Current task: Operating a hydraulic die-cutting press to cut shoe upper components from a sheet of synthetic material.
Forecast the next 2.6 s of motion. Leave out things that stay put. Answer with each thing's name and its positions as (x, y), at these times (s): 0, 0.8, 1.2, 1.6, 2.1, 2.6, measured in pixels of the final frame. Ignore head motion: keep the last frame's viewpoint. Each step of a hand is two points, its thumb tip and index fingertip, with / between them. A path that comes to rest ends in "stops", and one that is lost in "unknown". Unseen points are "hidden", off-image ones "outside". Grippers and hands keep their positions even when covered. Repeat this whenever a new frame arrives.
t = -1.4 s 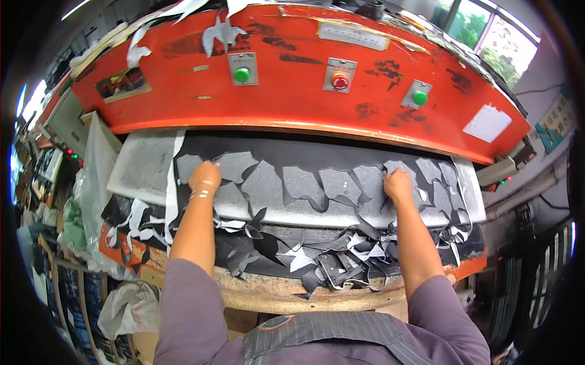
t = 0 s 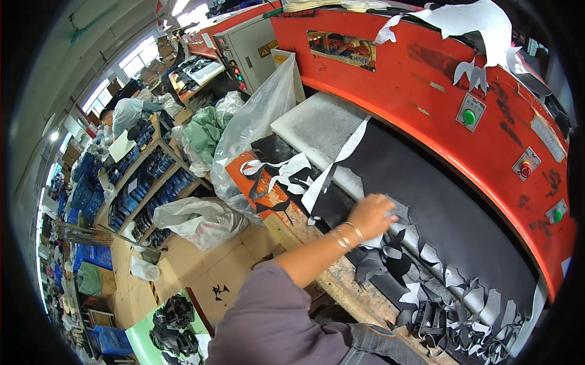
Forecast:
black metal cutting die: (430, 324) (433, 329) (485, 342) (512, 335) (513, 322) (514, 322)
left hand: (394, 218)/(392, 208) (411, 338)/(427, 326) (456, 349)/(465, 342) (492, 339)/(502, 332) (474, 342)/(487, 327) (468, 359)/(475, 352)
right hand: (455, 351)/(469, 349) (441, 363)/(441, 357) outside (497, 338)/(499, 329) (503, 331)/(511, 327) (500, 339)/(511, 327)

